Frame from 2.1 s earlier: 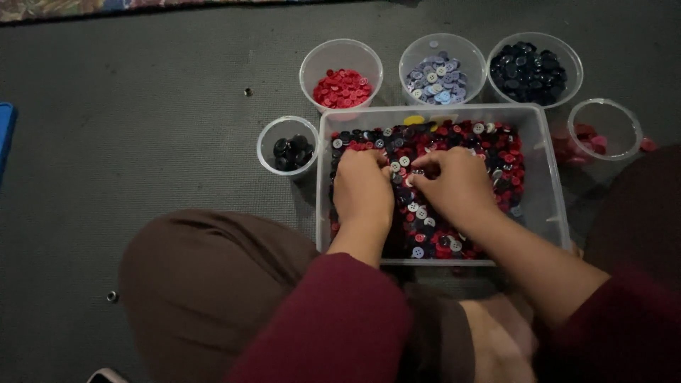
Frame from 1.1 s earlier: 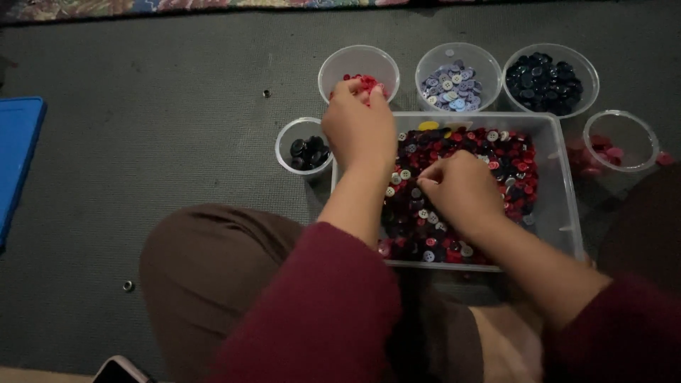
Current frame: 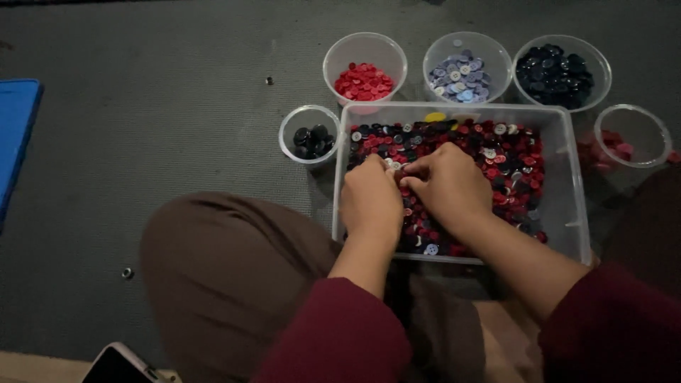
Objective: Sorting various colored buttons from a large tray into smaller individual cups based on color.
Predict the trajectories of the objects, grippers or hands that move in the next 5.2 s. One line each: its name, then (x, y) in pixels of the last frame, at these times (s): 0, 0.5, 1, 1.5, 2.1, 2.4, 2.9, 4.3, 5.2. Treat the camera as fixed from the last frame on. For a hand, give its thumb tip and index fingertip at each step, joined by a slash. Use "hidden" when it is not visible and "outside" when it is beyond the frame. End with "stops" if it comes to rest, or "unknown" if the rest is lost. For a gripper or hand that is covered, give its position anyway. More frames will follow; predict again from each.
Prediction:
left hand: (388, 174)/(386, 176) (382, 85)/(356, 65) (401, 192)/(398, 182) (403, 184)/(399, 183) (394, 117)/(371, 98) (390, 167)/(375, 156) (398, 181)/(387, 171) (395, 188)/(383, 169) (420, 185)/(417, 178)
right hand: (415, 185)/(409, 173) (421, 148)/(418, 148) (452, 150)/(456, 145) (433, 192)/(429, 185) (427, 193)/(425, 186) (400, 131)/(400, 130) (424, 165)/(423, 157) (478, 174)/(476, 151) (473, 199)/(474, 193)

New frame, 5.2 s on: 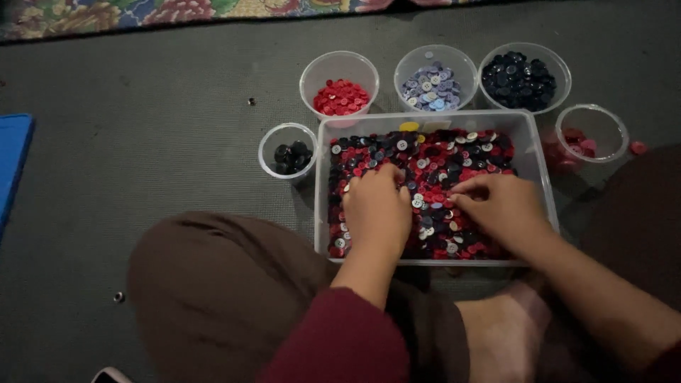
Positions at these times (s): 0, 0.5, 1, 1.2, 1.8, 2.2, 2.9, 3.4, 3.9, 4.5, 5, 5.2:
small bunch of red buttons: hidden (436, 180) (433, 167) (418, 168) hidden hidden (419, 197) (359, 77) hidden hidden hidden hidden
left hand: (403, 192)/(400, 185) (405, 186)/(405, 182) (387, 186)/(381, 180) (380, 190)/(374, 183) (398, 210)/(386, 185) (370, 204)/(369, 197) (399, 207)/(386, 192) (393, 210)/(382, 194) (377, 208)/(369, 188) (387, 191)/(391, 194) (392, 137)/(391, 140) (367, 82)/(346, 107)
right hand: (455, 202)/(457, 196) (438, 190)/(438, 182) (441, 165)/(435, 161) (427, 163)/(420, 160) (399, 176)/(405, 169) (465, 207)/(455, 194) (422, 206)/(422, 198) (383, 77)/(388, 74) (464, 200)/(456, 186) (433, 208)/(431, 195) (446, 200)/(444, 188) (442, 203)/(441, 190)

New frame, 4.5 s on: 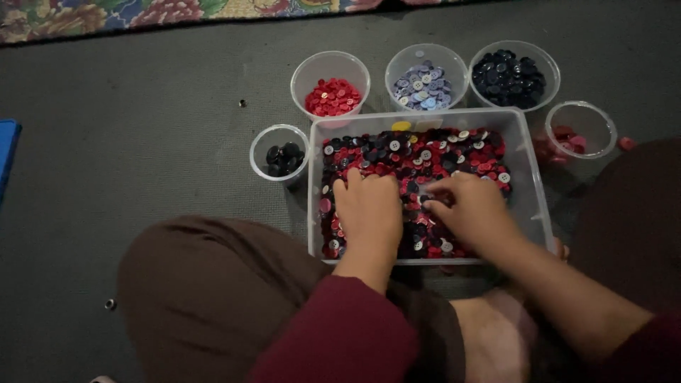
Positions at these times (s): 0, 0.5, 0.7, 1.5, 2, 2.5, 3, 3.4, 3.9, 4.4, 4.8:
light blue button: hidden hidden hidden (400, 198) hidden hidden hidden hidden hidden (416, 104) (431, 76)
left hand: (385, 192)/(388, 194) (389, 138)/(388, 141) (364, 83)/(343, 108) (392, 203)/(387, 195) (387, 194)/(391, 192) (384, 196)/(394, 193) (394, 196)/(394, 204) (400, 202)/(401, 210) (399, 201)/(405, 192) (423, 113)/(415, 116) (411, 160)/(404, 146)
right hand: (431, 208)/(429, 195) (443, 201)/(442, 189) (439, 203)/(439, 191) (422, 206)/(427, 209) (424, 211)/(424, 199) (443, 211)/(438, 200) (474, 187)/(471, 171) (469, 173)/(464, 151) (445, 182)/(453, 195) (480, 143)/(486, 134) (482, 145)/(486, 146)

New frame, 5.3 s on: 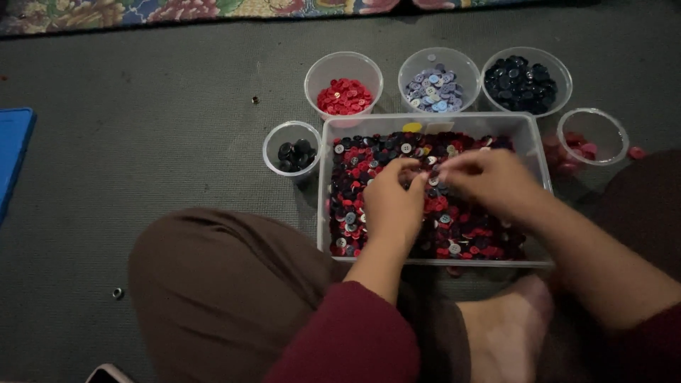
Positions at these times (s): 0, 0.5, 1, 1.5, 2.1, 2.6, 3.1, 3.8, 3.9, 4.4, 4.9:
handful of mixed buttons: hidden hidden hidden hidden hidden hidden hidden hidden hidden (420, 206) (435, 214)
left hand: (424, 180)/(419, 169) (413, 202)/(415, 198) (413, 202)/(416, 198) (383, 195)/(384, 185) (387, 213)/(381, 194) (405, 221)/(406, 211) (397, 206)/(377, 181) (407, 196)/(403, 188) (424, 198)/(422, 188) (392, 197)/(381, 175) (407, 230)/(378, 189)
right hand: (448, 183)/(444, 173) (455, 174)/(465, 156) (477, 158)/(480, 158) (460, 196)/(460, 190) (453, 180)/(452, 167) (459, 180)/(462, 174) (451, 199)/(448, 190) (464, 188)/(458, 184) (454, 208)/(449, 190) (427, 200)/(433, 171) (479, 216)/(488, 198)

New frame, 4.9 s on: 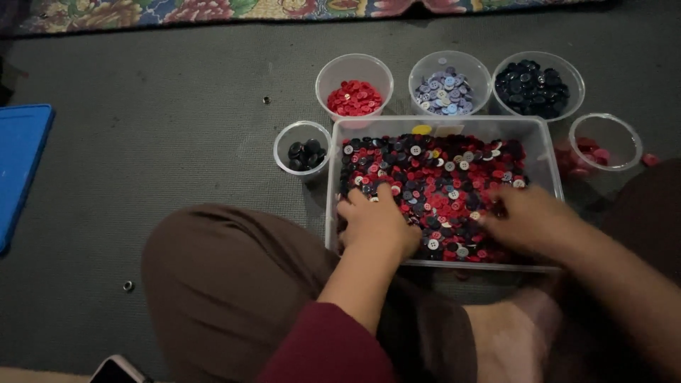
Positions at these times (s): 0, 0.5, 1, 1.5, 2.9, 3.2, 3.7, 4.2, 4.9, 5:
handful of mixed buttons: (442, 216) (440, 176) (440, 177) hidden hidden hidden hidden hidden hidden hidden
left hand: (413, 231)/(385, 190) (439, 191)/(411, 157) (405, 194)/(397, 181) (421, 176)/(412, 166) (430, 190)/(434, 190) (513, 100)/(504, 109) (428, 190)/(432, 184) (440, 202)/(434, 193) (518, 98)/(516, 98) (516, 105)/(505, 106)
right hand: (486, 219)/(495, 201) (459, 186)/(452, 157) (478, 198)/(475, 186) (435, 180)/(431, 158) (554, 85)/(566, 70) (526, 160)/(521, 147) (478, 200)/(471, 186) (481, 201)/(480, 192) (509, 170)/(517, 152) (499, 171)/(503, 158)

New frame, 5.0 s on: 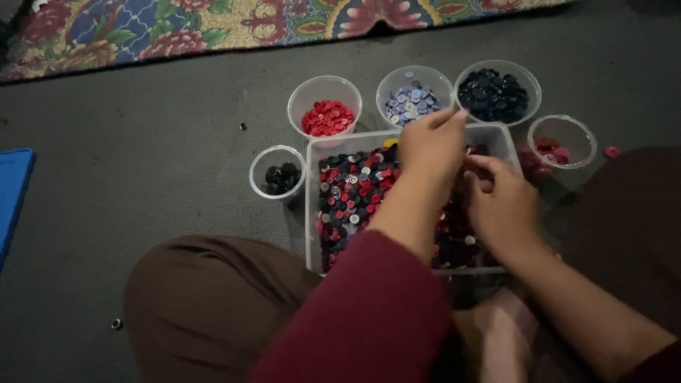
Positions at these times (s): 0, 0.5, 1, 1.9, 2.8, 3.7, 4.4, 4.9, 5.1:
left hand: (469, 116)/(461, 117) (393, 221)/(390, 216) (406, 206)/(397, 199) (396, 202)/(386, 198) (429, 189)/(419, 179) (409, 222)/(401, 214) (407, 216)/(400, 206) (407, 207)/(403, 199) (407, 209)/(402, 196)
right hand: (463, 178)/(467, 165) (432, 221)/(433, 215) (442, 217)/(441, 203) (452, 169)/(454, 164) (450, 223)/(436, 204) (421, 210)/(426, 197) (416, 205)/(418, 194) (422, 203)/(424, 192) (422, 203)/(424, 194)

